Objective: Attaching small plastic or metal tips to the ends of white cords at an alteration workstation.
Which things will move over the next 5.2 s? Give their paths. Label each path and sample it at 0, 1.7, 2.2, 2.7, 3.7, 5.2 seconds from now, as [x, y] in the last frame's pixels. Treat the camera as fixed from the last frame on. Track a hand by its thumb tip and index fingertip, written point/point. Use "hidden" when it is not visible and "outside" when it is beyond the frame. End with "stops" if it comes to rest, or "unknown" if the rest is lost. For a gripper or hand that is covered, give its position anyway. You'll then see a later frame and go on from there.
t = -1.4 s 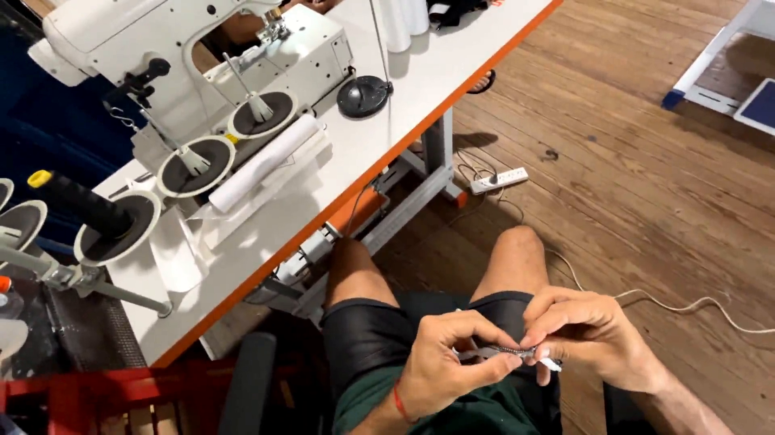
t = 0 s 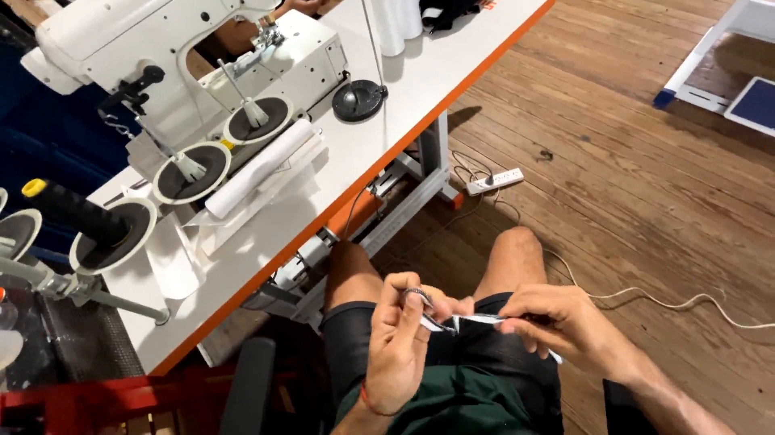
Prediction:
white fabric cord with black stitching: [466, 319] [321, 305] [388, 276] [487, 316] [473, 355] [462, 330]
right hand: [501, 332]/[499, 329] [612, 282]/[623, 301] [627, 282]/[618, 284] [658, 284]/[641, 244] [499, 365]/[478, 351] [489, 344]/[490, 339]

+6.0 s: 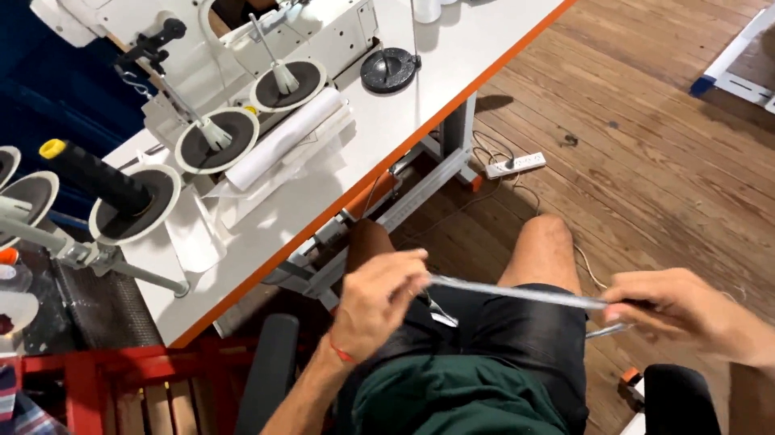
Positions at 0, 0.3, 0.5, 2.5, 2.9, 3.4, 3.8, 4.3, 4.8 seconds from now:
white fabric cord with black stitching: [509, 292] [490, 283] [463, 301] [499, 313] [534, 327] [522, 366] [512, 346] [511, 360] [506, 364]
left hand: [427, 282]/[429, 279] [400, 277]/[409, 285] [340, 279]/[353, 274] [467, 307]/[463, 304] [534, 328]/[527, 327] [532, 387]/[509, 321] [517, 356]/[512, 342] [513, 364]/[511, 356] [517, 381]/[507, 360]
right hand: [610, 320]/[592, 328] [589, 298]/[586, 318] [588, 316]/[592, 337] [697, 263]/[689, 230] [548, 344]/[538, 321] [532, 375]/[521, 363] [538, 341]/[531, 338] [523, 367]/[519, 364] [525, 368]/[517, 362]

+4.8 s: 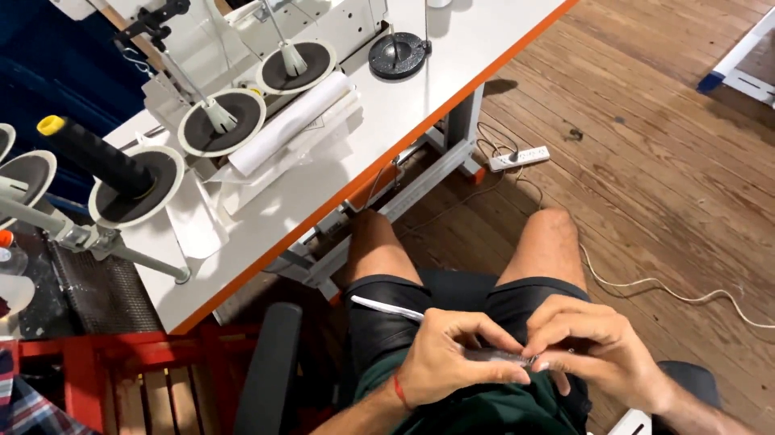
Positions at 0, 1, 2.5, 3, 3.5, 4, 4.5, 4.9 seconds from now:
white fabric cord with black stitching: [515, 358] [493, 330] [491, 336] [513, 359] [508, 361] [509, 339] [503, 333] [506, 331]
left hand: [526, 375]/[515, 354] [475, 328]/[474, 330] [491, 338]/[490, 336] [512, 365]/[507, 360] [511, 372]/[459, 323] [502, 344]/[500, 341] [490, 333]/[490, 328] [487, 326]/[486, 324]
right hand: [534, 363]/[526, 357] [527, 351]/[521, 345] [516, 358]/[509, 342] [519, 364]/[504, 343] [511, 366]/[493, 347] [522, 338]/[513, 333] [519, 345]/[510, 334] [526, 344]/[525, 340]

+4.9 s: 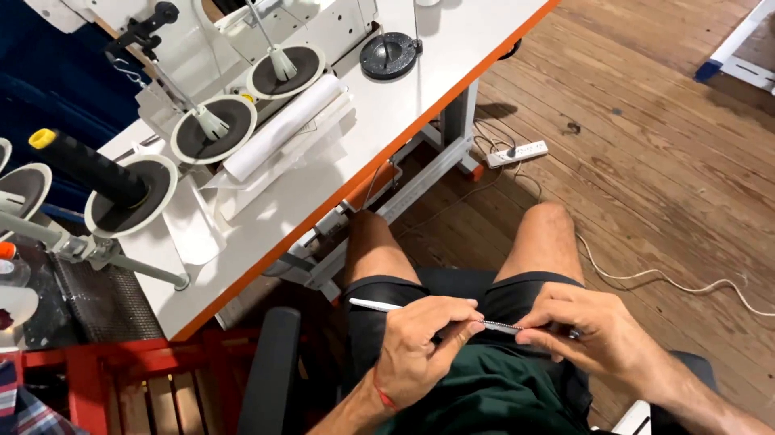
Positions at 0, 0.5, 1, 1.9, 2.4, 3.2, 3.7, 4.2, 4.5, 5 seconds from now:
white fabric cord with black stitching: [499, 327] [499, 331] [498, 330] [531, 349] [534, 350] [556, 349] [545, 331] [558, 329] [570, 338] [575, 347]
left hand: [480, 323]/[479, 321] [488, 329]/[487, 338] [494, 335]/[485, 337] [516, 346]/[523, 346] [494, 351]/[524, 355] [525, 341]/[543, 355] [549, 335]/[539, 329] [554, 331]/[552, 328] [563, 337]/[569, 337] [569, 349]/[572, 347]
right hand: [520, 339]/[520, 336] [510, 335]/[507, 342] [508, 336]/[504, 338] [546, 350]/[537, 362] [547, 358]/[535, 351] [553, 353]/[546, 355] [538, 333]/[542, 336] [555, 332]/[561, 336] [561, 340]/[565, 347] [576, 351]/[569, 357]

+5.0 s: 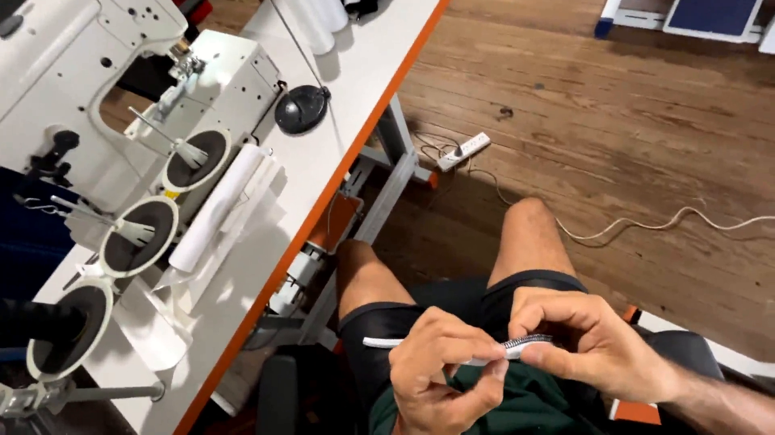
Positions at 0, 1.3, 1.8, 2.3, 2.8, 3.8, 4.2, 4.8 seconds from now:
left hand: [506, 353]/[501, 353] [512, 354]/[498, 345] [511, 355]/[511, 352] [504, 344]/[511, 345] [505, 343]/[506, 347] [507, 355]/[502, 345] [503, 345]/[497, 337] [502, 367]/[494, 349]
right hand: [519, 349]/[518, 355] [522, 352]/[531, 352] [522, 350]/[536, 355] [512, 350]/[520, 352] [518, 342]/[517, 342] [515, 348]/[517, 347] [518, 346]/[511, 341] [519, 363]/[516, 359]

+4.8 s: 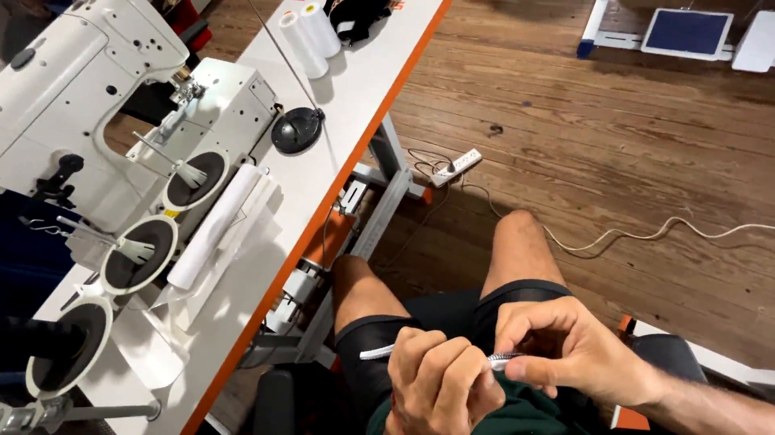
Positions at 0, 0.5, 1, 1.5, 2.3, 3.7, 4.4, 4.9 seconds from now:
white fabric cord with black stitching: [499, 360] [506, 353] [504, 370] [504, 355] [501, 353] [496, 352] [479, 352] [490, 359]
left hand: [486, 370]/[479, 354] [500, 354]/[497, 356] [487, 375]/[487, 362] [506, 363]/[481, 340] [494, 359]/[481, 343] [490, 358]/[484, 349] [483, 358]/[471, 342] [508, 365]/[473, 349]
right hand: [504, 368]/[502, 364] [505, 360]/[511, 362] [503, 378]/[505, 373] [506, 363]/[511, 360] [503, 360]/[512, 363] [507, 353]/[504, 352] [502, 359]/[499, 345] [514, 350]/[519, 348]

